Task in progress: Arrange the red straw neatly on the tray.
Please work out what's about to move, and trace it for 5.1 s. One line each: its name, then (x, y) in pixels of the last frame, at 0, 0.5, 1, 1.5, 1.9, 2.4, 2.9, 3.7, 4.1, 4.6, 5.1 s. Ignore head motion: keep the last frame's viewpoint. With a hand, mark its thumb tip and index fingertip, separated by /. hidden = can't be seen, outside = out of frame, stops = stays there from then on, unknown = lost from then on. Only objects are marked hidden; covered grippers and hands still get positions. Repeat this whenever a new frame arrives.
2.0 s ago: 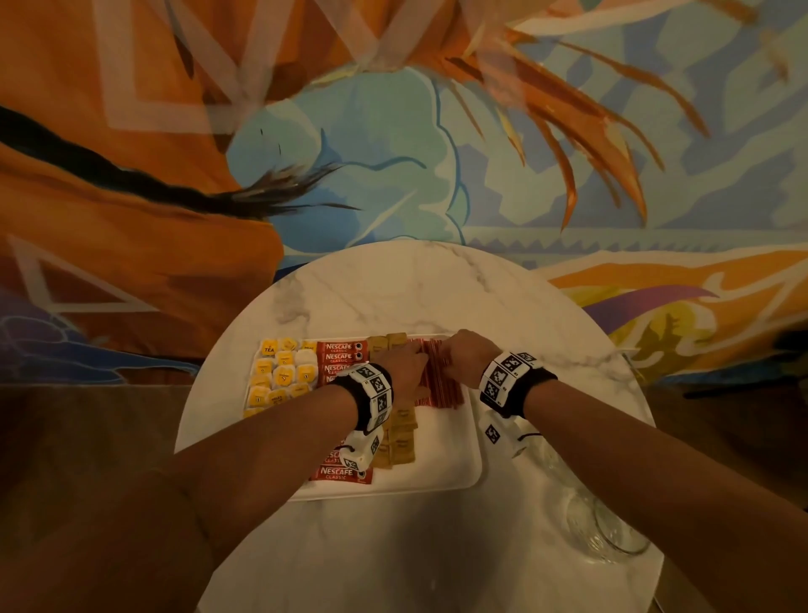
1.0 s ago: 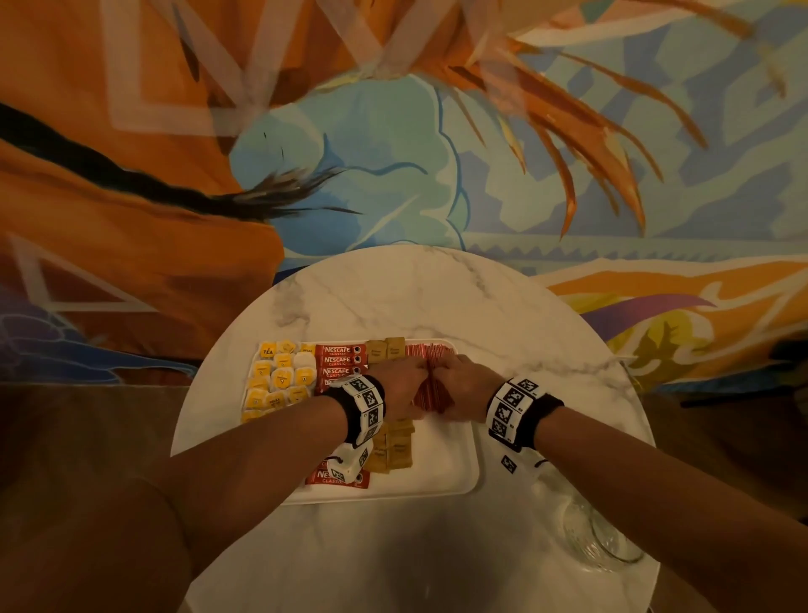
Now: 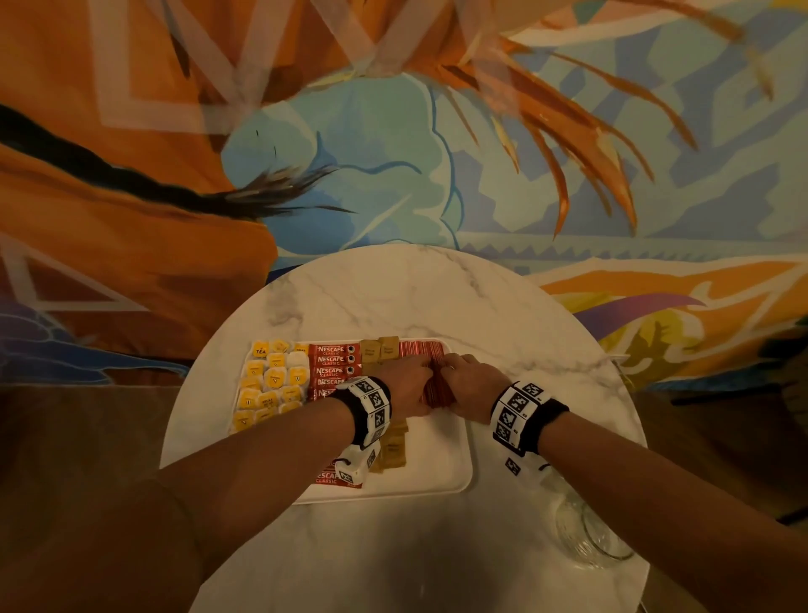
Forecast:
bunch of red straws: (431, 373) (430, 371) (421, 277) stops
white tray with sachets: (352, 417) (352, 417) (352, 417) (347, 419) (334, 420) (341, 412) (357, 372) (369, 341) (367, 338) (362, 312) (357, 298)
left hand: (434, 408)/(431, 384) (431, 399)/(430, 368) (344, 373)/(340, 363) (253, 439)/(213, 423) (251, 432)/(244, 442) (254, 422)/(244, 427) (269, 392)/(264, 395) (300, 359)/(284, 365) (309, 394)/(290, 361) (311, 362)/(274, 331) (301, 344)/(271, 322)
right hand: (446, 400)/(445, 376) (442, 402)/(445, 380) (430, 388)/(435, 369) (436, 436)/(466, 431) (428, 427)/(450, 439) (431, 425)/(446, 414) (440, 385)/(456, 367) (438, 361)/(463, 343) (422, 396)/(453, 352) (414, 362)/(447, 332) (414, 349)/(447, 314)

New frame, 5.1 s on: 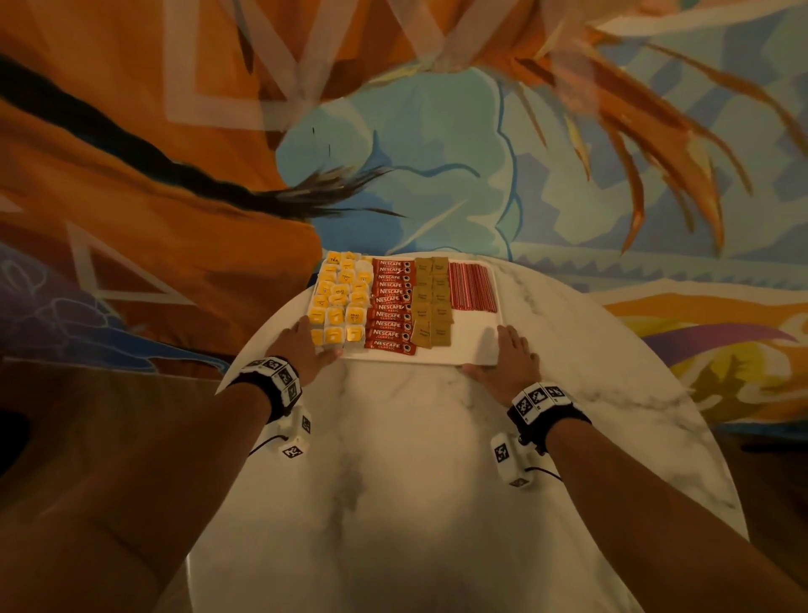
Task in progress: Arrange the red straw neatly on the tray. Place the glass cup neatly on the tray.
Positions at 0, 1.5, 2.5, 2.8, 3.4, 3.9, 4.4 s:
clear glass cup with handle: hidden hidden (640, 509) (620, 478) (573, 468) (539, 469) (478, 423)
clear glass cup with handle: (697, 605) (697, 605) (697, 605) (697, 605) (697, 605) (636, 535) (528, 387)
left hand: (341, 351)/(312, 326) (325, 352)/(311, 323) (613, 512)/(601, 473) (645, 521)/(616, 445) (616, 499)/(569, 440) (577, 494)/(528, 439) (499, 438)/(471, 397)
right hand: (461, 367)/(500, 331) (469, 368)/(489, 346) (651, 496)/(636, 483) (629, 456)/(609, 446) (706, 592)/(649, 546) (662, 578)/(590, 496) (529, 407)/(518, 355)

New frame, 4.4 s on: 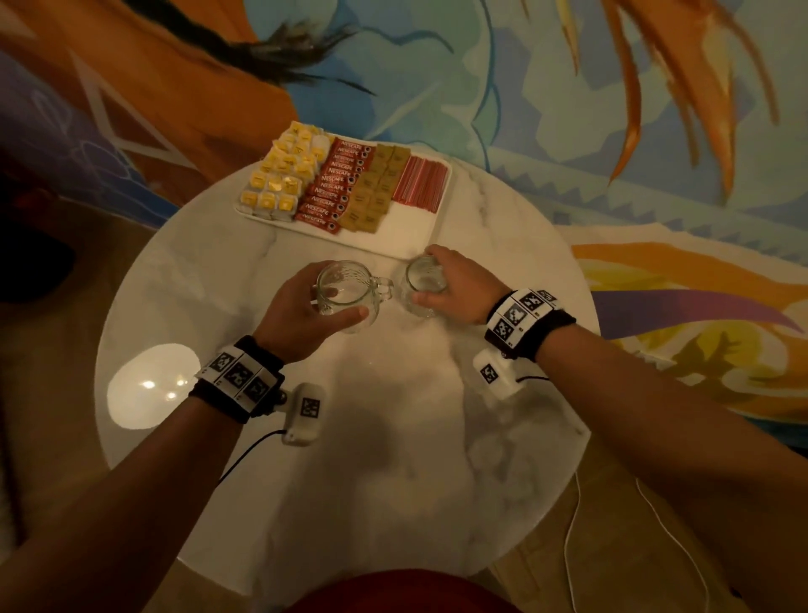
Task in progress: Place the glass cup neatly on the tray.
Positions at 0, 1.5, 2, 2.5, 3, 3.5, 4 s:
clear glass cup with handle: (345, 293) (426, 284) stops
clear glass cup with handle: (422, 282) (459, 225) (459, 224) (466, 198) (472, 178) (472, 175) (475, 169)
left hand: (361, 312)/(347, 270) (453, 239)/(456, 204) (446, 231)/(447, 199) (455, 203)/(458, 177) (461, 180)/(463, 155) (461, 179)/(458, 147) (430, 241)/(434, 223)
right hand: (409, 297)/(427, 252) (485, 233)/(483, 229) (487, 229)/(486, 220) (495, 203)/(488, 198) (502, 179)/(494, 177) (501, 169)/(501, 164) (465, 230)/(461, 227)

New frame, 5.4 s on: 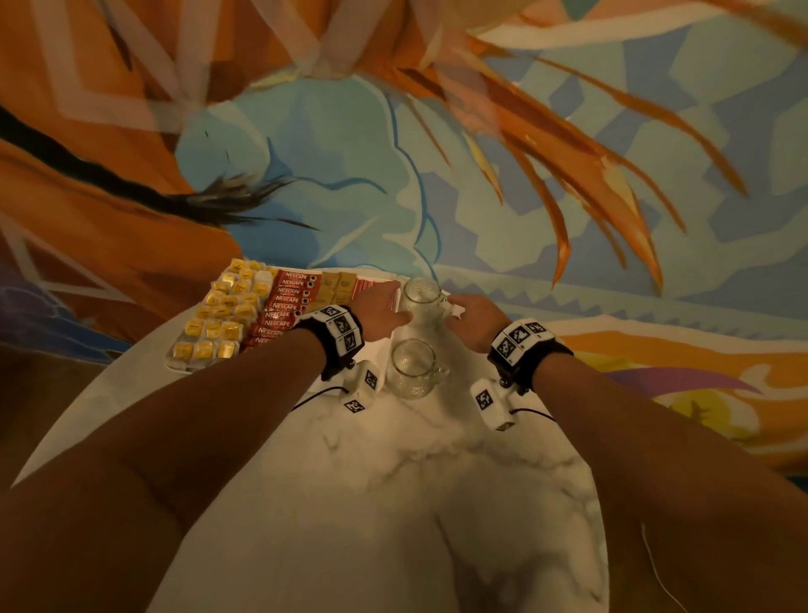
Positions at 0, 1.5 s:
clear glass cup with handle: (414, 367) (417, 338)
left hand: (414, 315)/(398, 295) (402, 350)/(406, 314)
right hand: (448, 318)/(440, 310) (442, 338)/(441, 337)

